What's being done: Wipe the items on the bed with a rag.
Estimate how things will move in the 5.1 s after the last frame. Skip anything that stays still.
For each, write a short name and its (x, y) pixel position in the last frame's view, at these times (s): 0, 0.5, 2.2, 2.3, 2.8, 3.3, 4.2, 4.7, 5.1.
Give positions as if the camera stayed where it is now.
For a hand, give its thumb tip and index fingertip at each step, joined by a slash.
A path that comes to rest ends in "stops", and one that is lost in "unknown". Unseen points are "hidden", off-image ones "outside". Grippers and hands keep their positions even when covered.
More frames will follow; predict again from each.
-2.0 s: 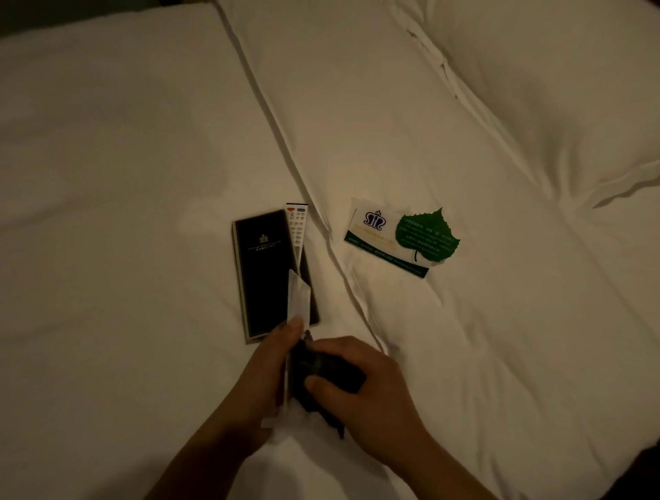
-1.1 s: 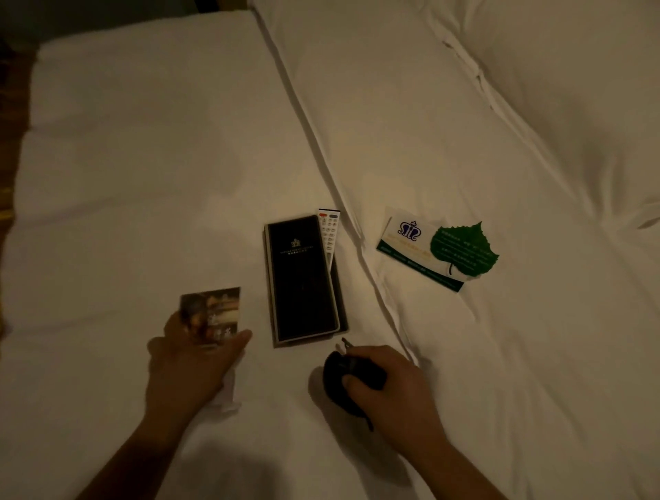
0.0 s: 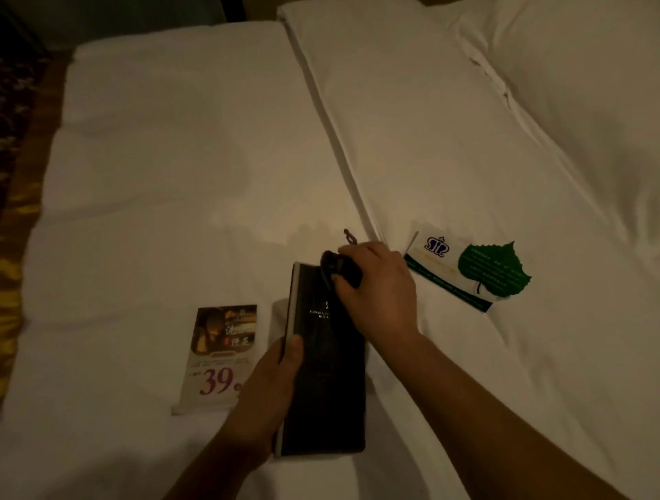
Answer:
black leather folder: (325, 361) (327, 375) hidden hidden hidden (272, 326) (288, 343) stops
white remote control: hidden hidden hidden hidden hidden (277, 267) (294, 264) stops
white sign with green leaf: (466, 270) (466, 270) (466, 270) (466, 270) (466, 270) (466, 270) (472, 265) (457, 311) (460, 316)
dark rag: (341, 270) (317, 285) (357, 425) (315, 415) (345, 421) (403, 388) (506, 326) (483, 295) (515, 299)
right hand: (336, 276)/(340, 250) (317, 291)/(320, 264) (342, 434)/(343, 391) (309, 416)/(310, 373) (333, 432)/(333, 388) (395, 387)/(399, 357) (500, 320)/(510, 294) (474, 295)/(490, 271) (508, 301)/(518, 276)

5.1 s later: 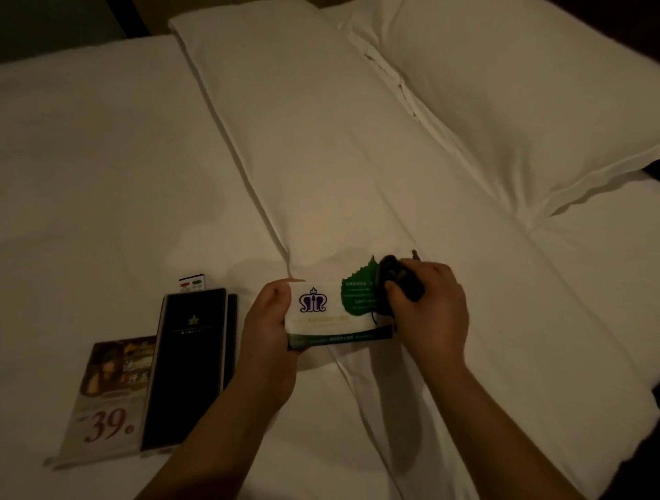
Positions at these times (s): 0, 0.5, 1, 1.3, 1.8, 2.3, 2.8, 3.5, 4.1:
white sign with green leaf: (340, 309) (331, 318) (318, 321) (295, 314) (288, 333) (274, 341) (282, 339) (292, 354) (387, 360)
dark rag: (397, 281) (405, 339) (341, 357) (324, 398) (347, 363) (335, 376) (326, 439) (426, 437) outside
left hand: (286, 285)/(307, 286) (268, 300)/(289, 293) (313, 309)/(341, 325) (316, 319)/(347, 333) (297, 329)/(329, 320) (279, 323)/(326, 322) (273, 318)/(291, 334) (251, 359)/(259, 352) (338, 349)/(349, 349)
right hand: (390, 285)/(397, 260) (408, 314)/(412, 299) (334, 324)/(335, 298) (313, 351)/(308, 338) (336, 334)/(335, 317) (325, 360)/(328, 335) (319, 408)/(322, 383) (401, 400)/(405, 376) (516, 479)/(531, 450)

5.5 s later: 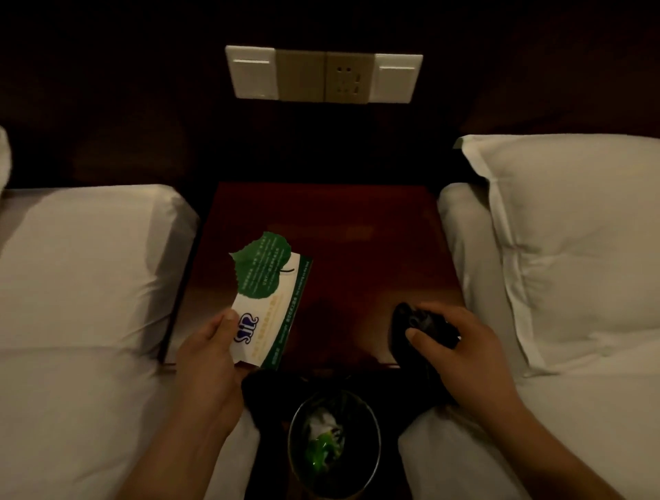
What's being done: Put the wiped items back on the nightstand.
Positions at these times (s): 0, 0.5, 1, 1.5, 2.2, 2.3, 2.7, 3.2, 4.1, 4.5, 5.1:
white sign with green leaf: (268, 299) (280, 273) (261, 270) (298, 228) (316, 218) stops
dark rag: (418, 336) (439, 319) (419, 321) (434, 326) stops
left hand: (236, 313)/(243, 310) (250, 274)/(257, 270) (233, 269)/(240, 267) (288, 228)/(286, 228) (281, 261)/(265, 245) (276, 261)/(261, 248) (222, 300)/(206, 279) (34, 433)/(20, 398) outside unknown
right hand: (409, 330)/(413, 304) (436, 325)/(441, 304) (408, 326)/(423, 307) (319, 282)/(319, 266) (319, 258)/(320, 240) (316, 258)/(317, 240) (270, 276)/(267, 254) (100, 379)/(94, 352) outside outside outside

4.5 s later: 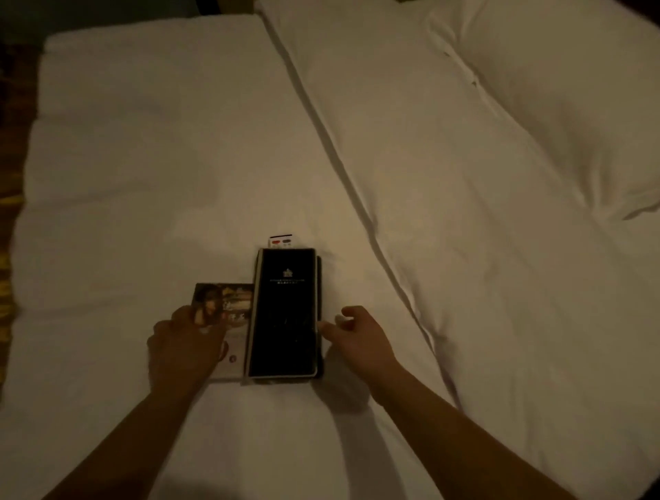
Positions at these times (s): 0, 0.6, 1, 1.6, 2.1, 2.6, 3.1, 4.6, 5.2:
acrylic advertising stand with 39: (224, 328) (236, 323) (366, 300) outside outside outside outside outside outside
black leather folder: (286, 313) (317, 318) (537, 348) outside outside outside outside outside outside
white remote control: (280, 241) (296, 253) (475, 244) outside outside outside outside outside outside
left hand: (224, 321)/(193, 321) (223, 324)/(223, 312) (340, 298)/(341, 283) outside outside outside outside outside outside
right hand: (320, 321)/(341, 308) (324, 328)/(354, 342) (509, 369)/(548, 394) outside outside outside outside outside outside

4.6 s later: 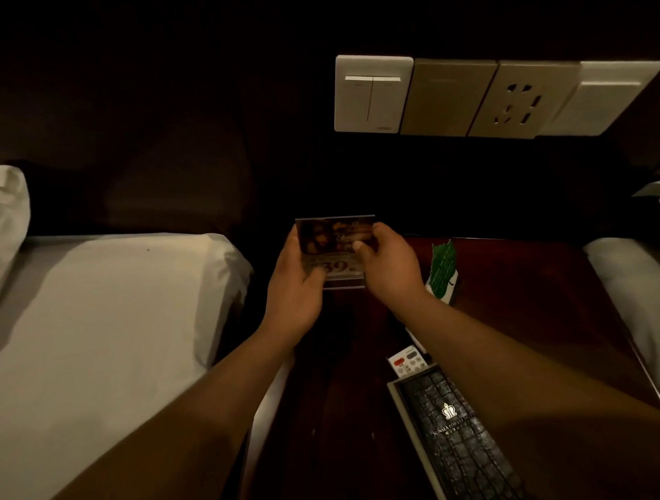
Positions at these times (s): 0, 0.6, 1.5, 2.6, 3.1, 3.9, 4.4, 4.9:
black leather folder: (459, 441) (459, 441) (392, 465) outside outside outside (321, 479) (338, 477)
white remote control: (407, 362) (407, 362) (369, 360) (383, 442) (374, 431) (368, 381) (350, 366) (337, 365)
left hand: (320, 271)/(308, 222) (302, 304)/(288, 265) outside/(343, 400) outside/(301, 440) outside/(331, 443) outside/(337, 458) (321, 462)/(290, 391) outside/(315, 414)
right hand: (357, 240)/(361, 240) (435, 255)/(427, 239) outside/(401, 491) (375, 404)/(378, 362) (404, 417)/(391, 375) (419, 479)/(406, 457) (362, 441)/(370, 409) (348, 360)/(353, 343)

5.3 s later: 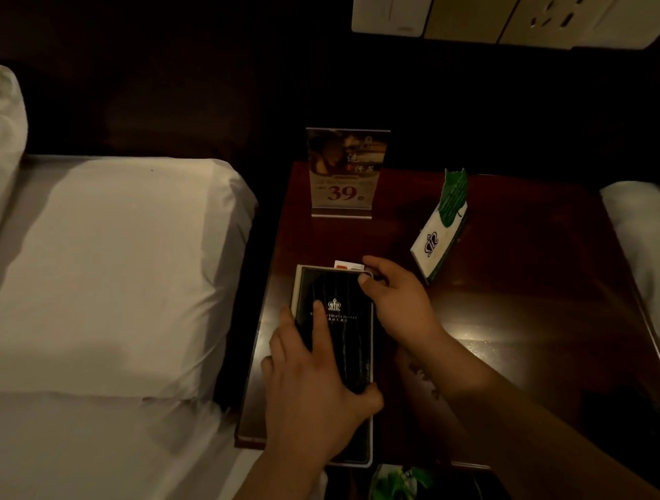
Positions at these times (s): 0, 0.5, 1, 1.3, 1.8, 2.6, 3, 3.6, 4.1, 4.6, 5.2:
black leather folder: (336, 356) (334, 353) (331, 354) (330, 357) (334, 360) (336, 348) (331, 359) (331, 349) (313, 334) stops
white remote control: (349, 266) (344, 261) (343, 263) (345, 263) (346, 262) (338, 262) (337, 262) (336, 256) stops
white sign with green leaf: (440, 227) (440, 227) (440, 227) (440, 227) (440, 227) (440, 227) (440, 227) (440, 227) (440, 227) (440, 232) (455, 233)
left hand: (381, 386)/(317, 299) (384, 384)/(315, 291) (367, 374)/(308, 292) (336, 377)/(297, 306) (313, 372)/(296, 314) (398, 410)/(323, 322) (301, 414)/(291, 346) (313, 396)/(293, 335) (409, 320)/(392, 260) (440, 263)/(403, 235) (426, 244)/(413, 227)
right hand: (358, 272)/(360, 255) (357, 262)/(355, 250) (371, 284)/(381, 254) (360, 353)/(361, 318) (365, 371)/(368, 336) (352, 268)/(358, 249) (366, 415)/(367, 378) (357, 411)/(368, 365) (484, 242)/(496, 215) (469, 224)/(481, 193) (496, 237)/(497, 228)

